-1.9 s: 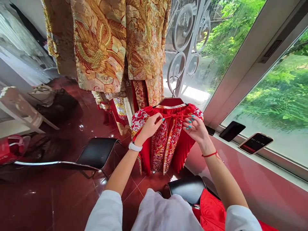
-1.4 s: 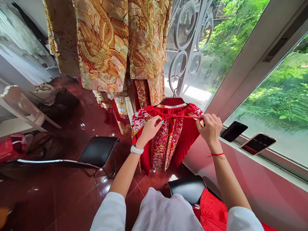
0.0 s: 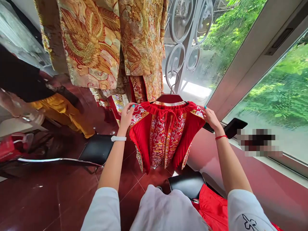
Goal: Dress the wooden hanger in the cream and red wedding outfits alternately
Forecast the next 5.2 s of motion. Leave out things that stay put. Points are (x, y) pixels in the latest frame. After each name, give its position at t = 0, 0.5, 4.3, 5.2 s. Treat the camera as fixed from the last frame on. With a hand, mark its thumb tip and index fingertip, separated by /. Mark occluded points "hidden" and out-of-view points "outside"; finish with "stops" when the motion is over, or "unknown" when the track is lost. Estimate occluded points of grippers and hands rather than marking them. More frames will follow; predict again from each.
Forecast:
red embroidered zip jacket: (214, 209) (214, 209) (99, 160) (138, 128)
left hand: (135, 106)/(138, 107) (148, 126)/(144, 121) (80, 151)/(89, 141) (139, 106)/(140, 103)
right hand: (201, 109)/(197, 110) (203, 123)/(200, 120) (165, 147)/(159, 141) (146, 100)/(141, 93)

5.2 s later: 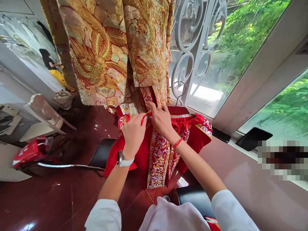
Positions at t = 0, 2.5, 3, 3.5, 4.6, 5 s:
red embroidered zip jacket: (142, 154) (135, 157) (136, 158) (152, 154) (169, 149) (167, 146)
left hand: (145, 118)/(146, 115) (132, 129)/(132, 123) (134, 132)/(135, 125) (145, 132)/(152, 122) (149, 125)/(147, 121) (150, 124)/(148, 120)

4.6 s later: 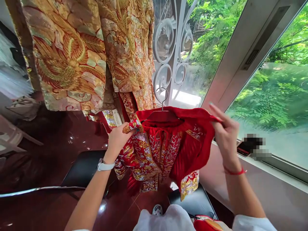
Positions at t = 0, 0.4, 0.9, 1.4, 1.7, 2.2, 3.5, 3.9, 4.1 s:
red embroidered zip jacket: (154, 151) (153, 149) (161, 151) (155, 149) (152, 148) (157, 149) (155, 141) (160, 143) (161, 143)
left hand: (134, 130)/(132, 126) (135, 129)/(133, 125) (138, 133)/(135, 132) (150, 141)/(140, 136) (147, 137)/(142, 134) (140, 131)/(143, 133) (123, 137)/(117, 131) (146, 175)/(140, 175) (149, 175)/(146, 175)
right hand: (206, 126)/(201, 113) (197, 137)/(193, 127) (197, 148)/(191, 138) (181, 155)/(179, 144) (178, 155)/(175, 145) (169, 159)/(166, 147) (192, 126)/(191, 123) (176, 175)/(178, 174) (173, 176)/(174, 176)

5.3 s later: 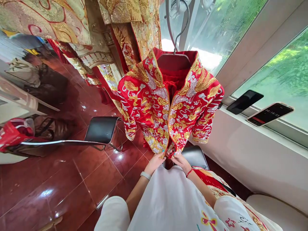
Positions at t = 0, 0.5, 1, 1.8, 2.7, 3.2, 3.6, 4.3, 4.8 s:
right hand: (172, 155)/(171, 152) (174, 152)/(172, 152) (174, 153)/(173, 154) (167, 151)/(167, 145) (166, 150)/(167, 147) (166, 149)/(166, 147) (167, 152)/(169, 155) (165, 153)/(166, 154) (163, 149)/(167, 153)

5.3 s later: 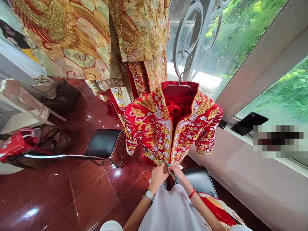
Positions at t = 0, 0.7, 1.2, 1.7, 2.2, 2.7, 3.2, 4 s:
left hand: (166, 172)/(165, 169) (170, 151)/(169, 148) (170, 146)/(172, 147) (128, 118)/(126, 114) (130, 107)/(131, 104) (128, 106)/(132, 104) (141, 148)/(140, 148) (149, 155)/(148, 154)
right hand: (167, 166)/(171, 171) (172, 147)/(172, 153) (176, 109)/(179, 116) (215, 106)/(213, 101) (214, 103)/(209, 100) (216, 108)/(212, 104) (189, 151)/(191, 153) (181, 146)/(179, 148)

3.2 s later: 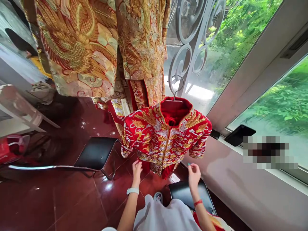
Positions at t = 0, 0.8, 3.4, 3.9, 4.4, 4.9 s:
wooden hanger with black arms: hidden hidden hidden hidden (177, 170) (183, 141)
left hand: (137, 158)/(136, 159) (145, 166)/(144, 166) (147, 205)/(148, 199) (163, 198)/(163, 186) unknown
right hand: (184, 162)/(187, 164) (177, 157)/(176, 159) unknown

